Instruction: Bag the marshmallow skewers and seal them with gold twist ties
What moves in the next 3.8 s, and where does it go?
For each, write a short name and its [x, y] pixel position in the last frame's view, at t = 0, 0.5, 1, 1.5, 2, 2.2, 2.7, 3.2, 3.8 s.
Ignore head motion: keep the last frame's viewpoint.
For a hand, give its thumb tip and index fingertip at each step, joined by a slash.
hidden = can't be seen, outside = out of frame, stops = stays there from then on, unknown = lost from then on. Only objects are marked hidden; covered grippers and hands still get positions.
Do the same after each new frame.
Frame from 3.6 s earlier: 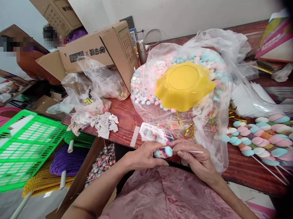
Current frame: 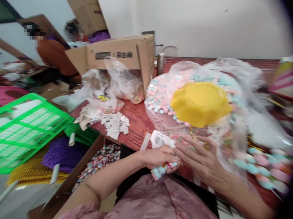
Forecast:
blue and pink marshmallow skewer: [163, 169] [169, 169] [174, 169] [164, 159] [164, 155] [165, 156] [176, 156] [176, 155] [176, 170]
printed clear candy bag: [161, 170] [168, 169] [174, 169] [163, 160] [163, 156] [164, 157] [176, 156] [176, 155] [175, 170]
gold twist tie: hidden hidden hidden hidden [197, 129] [199, 129] [178, 139] [177, 139] [189, 160]
left hand: [187, 163]/[176, 168] [171, 167]/[170, 172] [181, 175]/[176, 179] [174, 145]/[173, 151] [173, 143]/[174, 147] [176, 144]/[176, 149] [183, 146]/[183, 151] [184, 143]/[183, 150] [193, 171]/[190, 173]
right hand: [193, 161]/[178, 156] [178, 162]/[175, 164] [187, 168]/[182, 174] [197, 135]/[198, 138] [199, 135]/[194, 135] [200, 136]/[197, 135] [186, 146]/[177, 139] [187, 149]/[185, 138] [198, 166]/[196, 170]

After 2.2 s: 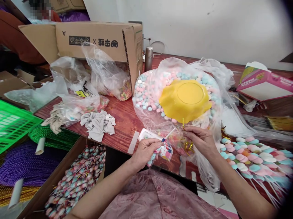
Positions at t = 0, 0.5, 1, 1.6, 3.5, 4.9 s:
blue and pink marshmallow skewer: [152, 156] [164, 154] [164, 153] [164, 169] hidden hidden
printed clear candy bag: [152, 157] [164, 154] [164, 153] [163, 169] hidden hidden
gold twist tie: [183, 125] [165, 137] [164, 137] [176, 157] hidden hidden
left hand: [164, 142]/[164, 147] [170, 143]/[169, 148] [171, 141]/[170, 147] [180, 167]/[177, 169] [174, 147]/[172, 128] [150, 152]/[157, 147]
right hand: [185, 131]/[181, 131] [173, 142]/[164, 137] [174, 146]/[172, 135] [184, 162]/[182, 166] unknown

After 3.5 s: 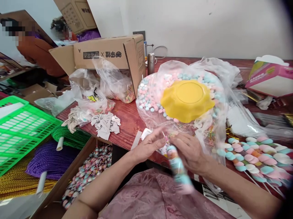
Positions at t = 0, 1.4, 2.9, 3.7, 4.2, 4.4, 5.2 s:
white, pink and green marshmallow skewer: hidden hidden [215, 163] [196, 157] [188, 156] [189, 154] [190, 160]
left hand: [168, 141]/[169, 125] [151, 150]/[159, 146] [160, 141]/[159, 147] [160, 144]/[159, 147] [161, 145]/[162, 148] [161, 146]/[162, 150] [160, 145]/[159, 150]

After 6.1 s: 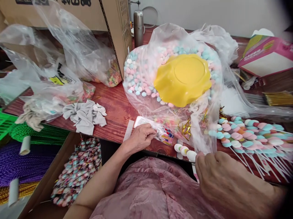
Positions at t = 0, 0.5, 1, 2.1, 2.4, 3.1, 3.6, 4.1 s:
white, pink and green marshmallow skewer: [187, 152] [186, 147] [183, 146] [179, 148] [180, 149] [176, 148] [166, 140] [163, 141]
printed clear candy bag: [158, 131] [159, 131] [159, 130] [158, 130] [158, 131] [162, 137] [156, 137] [156, 141]
left hand: [155, 134]/[155, 140] [156, 136]/[156, 140] [156, 136]/[158, 138] [156, 136]/[157, 140] [156, 137]/[157, 143] [161, 144]/[163, 134] [157, 138]/[155, 137] [162, 147]/[158, 142]
right hand: [201, 169]/[203, 175] [216, 155]/[209, 160] [214, 159]/[204, 155] [205, 167]/[199, 160] [210, 167]/[203, 159] [204, 160]/[199, 156] [197, 149]/[187, 144] [193, 142]/[184, 138]

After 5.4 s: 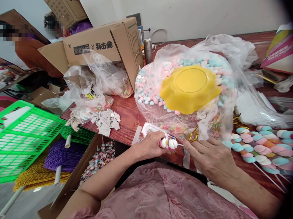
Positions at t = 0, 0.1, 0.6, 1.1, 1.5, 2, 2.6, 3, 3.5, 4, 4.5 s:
white, pink and green marshmallow skewer: [165, 144] [165, 145] [165, 141] [163, 145] [161, 146] [161, 147] [161, 144] stops
printed clear candy bag: [161, 143] [162, 145] [158, 139] [158, 143] [159, 146] [158, 146] [157, 143] [155, 141] [157, 145] [157, 145] [160, 144]
left hand: [171, 151]/[164, 146] [169, 150]/[165, 145] [154, 142]/[157, 136] [156, 145]/[160, 144] [159, 148]/[158, 147] [162, 152]/[160, 148] [156, 142]/[156, 142] [155, 134]/[151, 136] [157, 142]/[156, 142] [157, 147]/[157, 146] [170, 153]/[167, 145]
right hand: [193, 148]/[183, 145] [193, 150]/[184, 151] [192, 148]/[183, 146] [191, 156]/[181, 152] [187, 154]/[177, 151] [189, 157]/[178, 151] [186, 152]/[178, 152] [186, 153]/[183, 160] [182, 151]/[175, 153] [180, 153]/[171, 148] [173, 143]/[171, 144]

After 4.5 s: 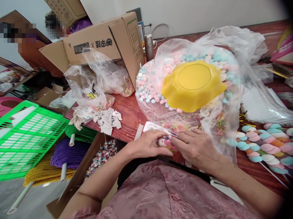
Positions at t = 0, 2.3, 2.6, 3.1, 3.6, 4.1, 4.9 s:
printed clear candy bag: [162, 142] hidden [152, 177] [162, 146] [158, 145] [155, 140] [137, 140]
gold twist tie: hidden hidden hidden hidden [189, 132] [185, 130] [156, 121]
left hand: [172, 152]/[169, 143] [172, 160]/[168, 162] [169, 169]/[163, 175] [169, 142]/[166, 152] [167, 135]/[168, 139] [161, 126]/[162, 130] [141, 127]/[143, 131]

